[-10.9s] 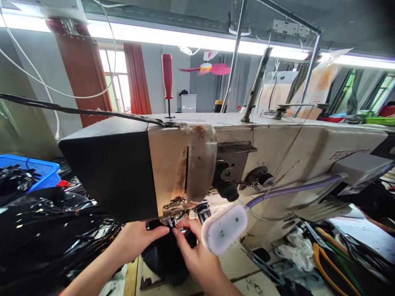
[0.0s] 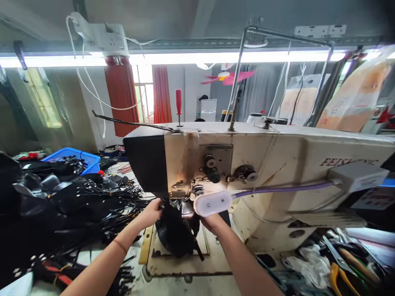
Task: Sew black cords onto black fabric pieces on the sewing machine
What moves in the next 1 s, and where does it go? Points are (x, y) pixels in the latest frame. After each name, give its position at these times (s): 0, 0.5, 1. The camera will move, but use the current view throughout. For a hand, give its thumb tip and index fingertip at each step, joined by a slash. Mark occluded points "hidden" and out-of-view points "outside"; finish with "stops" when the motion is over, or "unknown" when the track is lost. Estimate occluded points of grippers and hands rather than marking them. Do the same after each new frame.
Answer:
left hand: (170, 209)/(171, 204) (149, 226)/(155, 219) (160, 209)/(164, 209)
right hand: (192, 198)/(189, 200) (194, 199)/(189, 201) (196, 209)/(195, 204)

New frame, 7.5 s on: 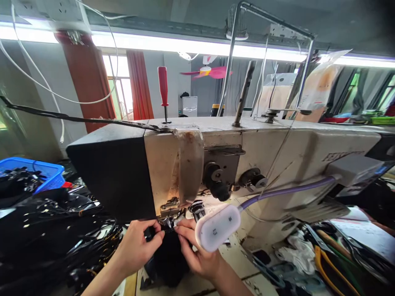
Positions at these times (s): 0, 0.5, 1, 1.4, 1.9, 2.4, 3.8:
black fabric piece with cord: (167, 258) (161, 256) (162, 256) (168, 255) (165, 255) (163, 249) (166, 254)
left hand: (164, 231)/(160, 241) (167, 224)/(170, 211) (164, 224)/(162, 222) (174, 235)/(162, 217) (172, 231)/(166, 223) (172, 233)/(168, 214) (152, 194)/(155, 195)
right hand: (187, 242)/(175, 236) (185, 246)/(175, 227) (185, 240)/(176, 224) (189, 248)/(184, 243) (183, 254)/(176, 246) (180, 248)/(177, 239) (195, 234)/(197, 221)

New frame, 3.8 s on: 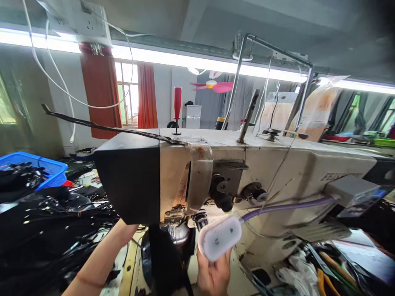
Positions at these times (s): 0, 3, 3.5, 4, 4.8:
black fabric piece with cord: (164, 260) (167, 265) (163, 260) (166, 251) (171, 246)
left hand: (154, 198)/(156, 199) (163, 226)/(161, 215) (171, 237)/(167, 218) (169, 235)/(166, 220) (167, 226)/(168, 221)
right hand: (194, 242)/(196, 229) (183, 261)/(177, 260) (179, 257)/(173, 247) (192, 246)/(192, 238) (193, 223)/(196, 214)

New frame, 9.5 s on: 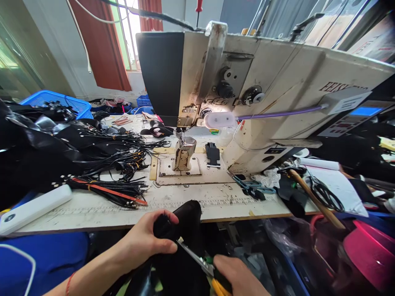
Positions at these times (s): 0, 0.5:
scissors with yellow and green handles: (209, 271) (242, 212)
left hand: (177, 246)/(175, 224) (165, 242)/(173, 215)
right hand: (213, 291)/(225, 282) (218, 235)/(222, 218)

